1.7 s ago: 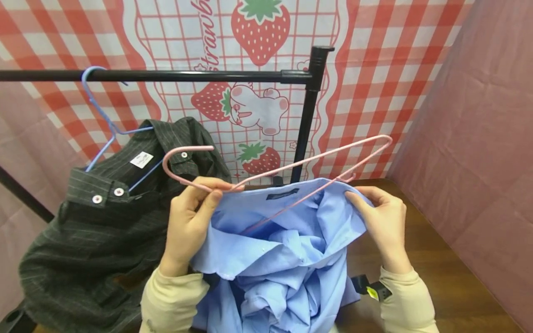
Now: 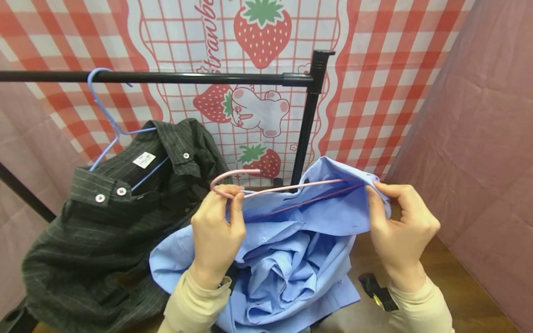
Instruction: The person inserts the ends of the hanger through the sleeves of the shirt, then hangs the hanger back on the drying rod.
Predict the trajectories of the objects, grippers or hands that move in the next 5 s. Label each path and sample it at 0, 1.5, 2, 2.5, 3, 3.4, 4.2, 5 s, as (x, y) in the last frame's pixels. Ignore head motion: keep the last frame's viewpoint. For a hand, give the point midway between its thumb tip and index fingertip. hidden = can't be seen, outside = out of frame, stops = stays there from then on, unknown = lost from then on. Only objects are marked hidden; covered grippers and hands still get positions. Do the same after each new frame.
pink clothes hanger: (262, 192) (273, 198) (283, 196) (289, 181) (296, 181) (304, 182) (305, 179) (209, 148)
light blue collared shirt: (279, 254) (284, 265) (285, 265) (288, 257) (290, 256) (295, 257) (288, 254) (230, 239)
left hand: (247, 191) (269, 188) (254, 190) (243, 201) (253, 198) (238, 211) (208, 216) (103, 222)
right hand: (380, 184) (327, 209) (338, 208) (351, 193) (360, 198) (362, 199) (375, 204) (336, 204)

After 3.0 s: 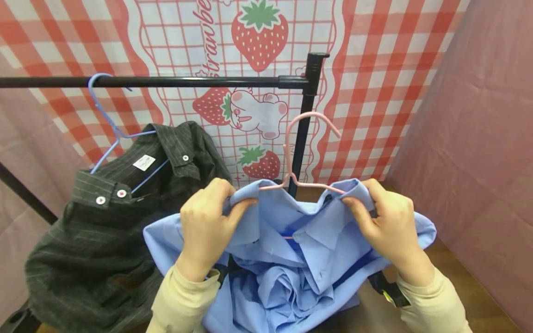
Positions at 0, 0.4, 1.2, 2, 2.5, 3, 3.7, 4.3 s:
pink clothes hanger: (292, 181) (301, 182) (302, 179) (207, 149) (129, 154) (126, 138) (156, 125) hidden
light blue collared shirt: (287, 255) (292, 256) (286, 253) (228, 239) (168, 246) (164, 232) (180, 225) hidden
left hand: (251, 198) (236, 211) (206, 216) (103, 223) unknown
right hand: (356, 197) (359, 198) (372, 204) (334, 204) (270, 234) (249, 233) (239, 231) unknown

